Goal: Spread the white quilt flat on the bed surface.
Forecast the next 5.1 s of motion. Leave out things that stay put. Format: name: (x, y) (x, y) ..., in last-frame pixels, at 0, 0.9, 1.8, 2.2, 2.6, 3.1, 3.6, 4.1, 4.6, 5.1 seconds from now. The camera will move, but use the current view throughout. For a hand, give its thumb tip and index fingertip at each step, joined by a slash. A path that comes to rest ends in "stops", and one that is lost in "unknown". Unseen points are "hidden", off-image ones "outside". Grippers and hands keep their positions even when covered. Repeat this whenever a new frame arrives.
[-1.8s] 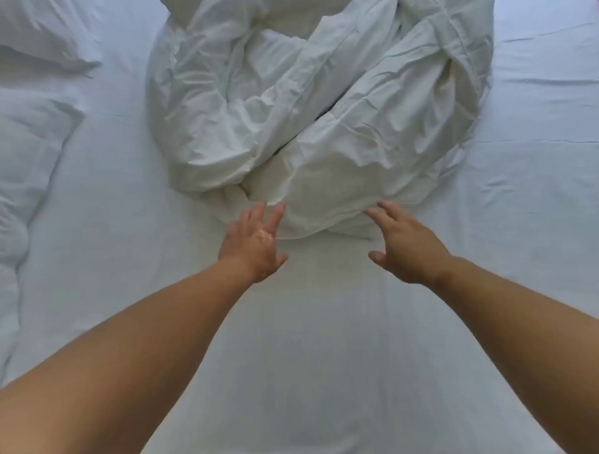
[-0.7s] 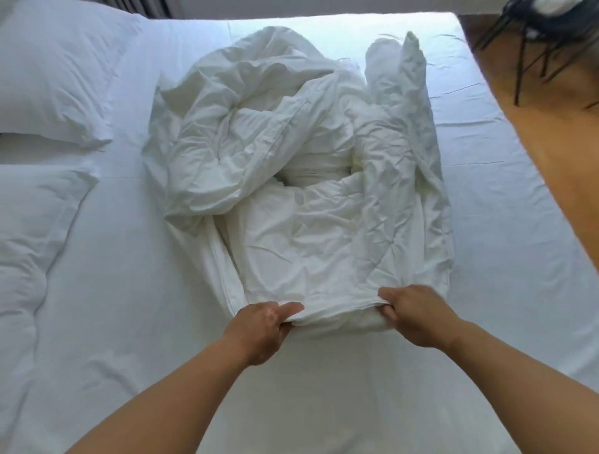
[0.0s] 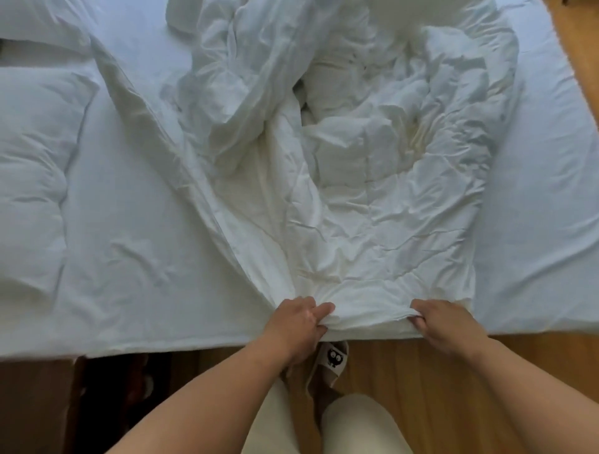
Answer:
white quilt: (337, 159) (258, 157) (248, 191) (268, 216) (232, 223) (220, 227) (202, 246) (232, 249) (197, 243) (202, 226)
left hand: (324, 321)/(330, 302) (167, 197)/(175, 166) (160, 280)/(168, 276) (182, 332)/(192, 310) (131, 238)/(124, 217) (135, 236)/(136, 218) (91, 304)/(92, 285) (135, 236)/(125, 220) (89, 201)/(78, 203) (117, 258)/(114, 235)
right hand: (410, 312)/(416, 319) (207, 237)/(220, 205) (245, 295)/(237, 296) (260, 335)/(254, 318) (161, 284)/(180, 250) (182, 271)/(187, 249) (146, 327)/(151, 298) (192, 285)/(212, 263) (188, 286)/(205, 261) (177, 301)/(195, 272)

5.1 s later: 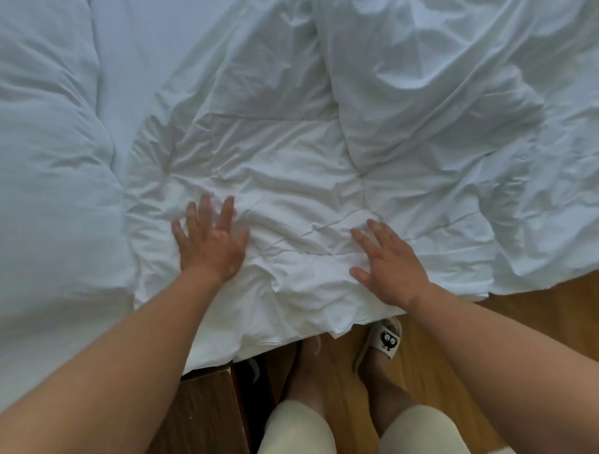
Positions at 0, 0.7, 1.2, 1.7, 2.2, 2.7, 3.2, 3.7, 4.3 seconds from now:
white quilt: (365, 159) (335, 90) (335, 90) (335, 90) outside outside outside outside outside
left hand: (244, 226)/(225, 195) (412, 321)/(383, 277) outside outside outside outside outside outside outside
right hand: (350, 266)/(356, 225) outside outside outside outside outside outside outside outside

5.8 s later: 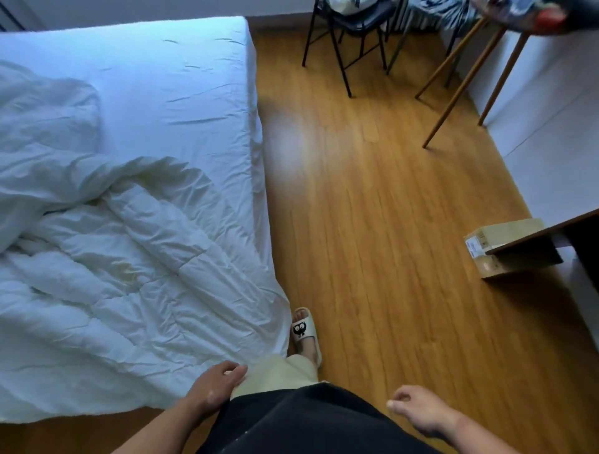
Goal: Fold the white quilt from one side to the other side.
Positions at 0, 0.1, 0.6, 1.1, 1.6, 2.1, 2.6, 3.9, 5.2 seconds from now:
left hand: (244, 366)/(243, 375) (254, 340)/(252, 354) (269, 184)/(265, 196) (286, 87)/(286, 98) (261, 25)/(261, 32) outside outside outside outside
right hand: (385, 404)/(393, 402) (393, 355)/(399, 356) (385, 190)/(388, 193) (376, 69)/(381, 73) outside/(337, 7) outside outside outside outside

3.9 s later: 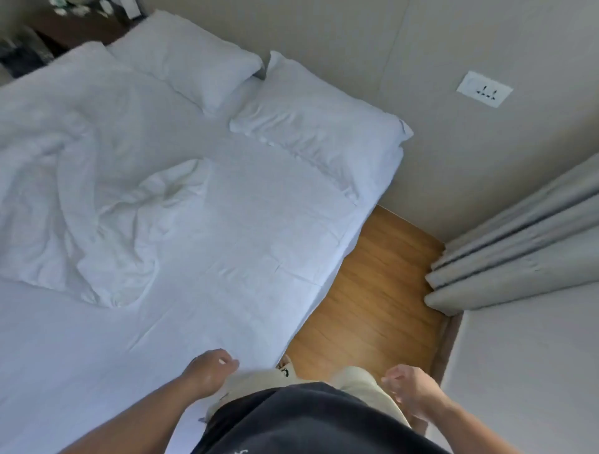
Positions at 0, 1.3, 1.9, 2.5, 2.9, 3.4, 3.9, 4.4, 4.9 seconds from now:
white quilt: (80, 187) (80, 187) (100, 205) (115, 175) (177, 188) (198, 194) (199, 204) (263, 201) (273, 193)
left hand: (236, 360)/(231, 368) (190, 199)/(162, 185) (172, 229)/(167, 217) (215, 252)/(215, 236) (273, 252)/(272, 237) (286, 244)/(277, 241) (243, 210)/(246, 201) (292, 167)/(289, 161) (314, 211)/(307, 202)
right hand: (386, 386)/(389, 393) (227, 176)/(210, 163) (198, 194)/(187, 193) (262, 214)/(254, 216) (317, 220)/(307, 218) (312, 229)/(307, 226) (296, 220)/(304, 212) (332, 200)/(343, 201) (345, 220)/(354, 215)

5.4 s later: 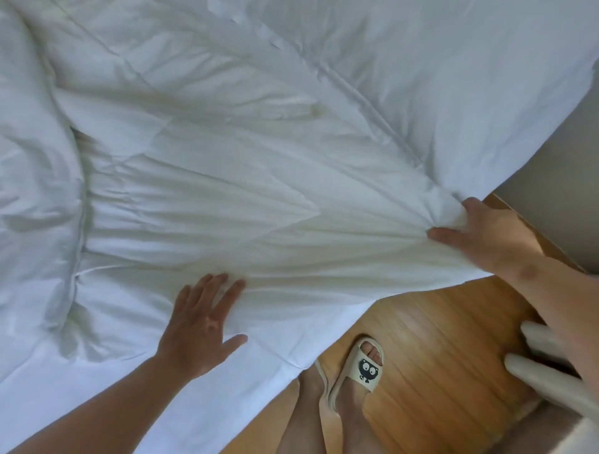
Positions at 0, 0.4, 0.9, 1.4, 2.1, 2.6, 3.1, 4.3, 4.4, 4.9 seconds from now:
white quilt: (197, 178) (147, 191) (140, 231) (131, 274) (87, 168) (76, 54) (91, 20) (225, 90) (233, 98) (187, 156)
left hand: (247, 338)/(237, 284) (161, 365)/(134, 312) (139, 335)/(148, 314) outside (187, 206)/(182, 187) (199, 65)/(216, 38) (255, 45)/(258, 45) (331, 179)/(321, 171) (351, 168)/(335, 164) (293, 211)/(303, 178)
right hand: (430, 231)/(461, 211) (256, 347)/(238, 305) (240, 316)/(234, 305) (271, 424)/(259, 409) (259, 167)/(262, 142) (231, 87)/(249, 92) (273, 82)/(294, 93) (356, 189)/(363, 197) (368, 193)/(382, 201) (364, 233)/(371, 200)

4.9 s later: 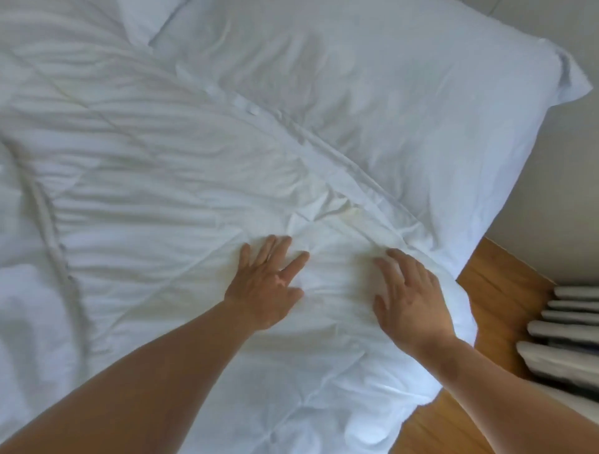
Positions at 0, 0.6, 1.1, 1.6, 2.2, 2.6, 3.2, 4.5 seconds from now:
white quilt: (178, 243) (27, 278) (9, 259) outside outside outside outside outside
left hand: (301, 286)/(305, 248) (1, 440)/outside outside outside outside outside outside unknown
right hand: (378, 301)/(380, 265) (45, 443)/(82, 387) (60, 378)/(44, 378) outside outside outside outside outside

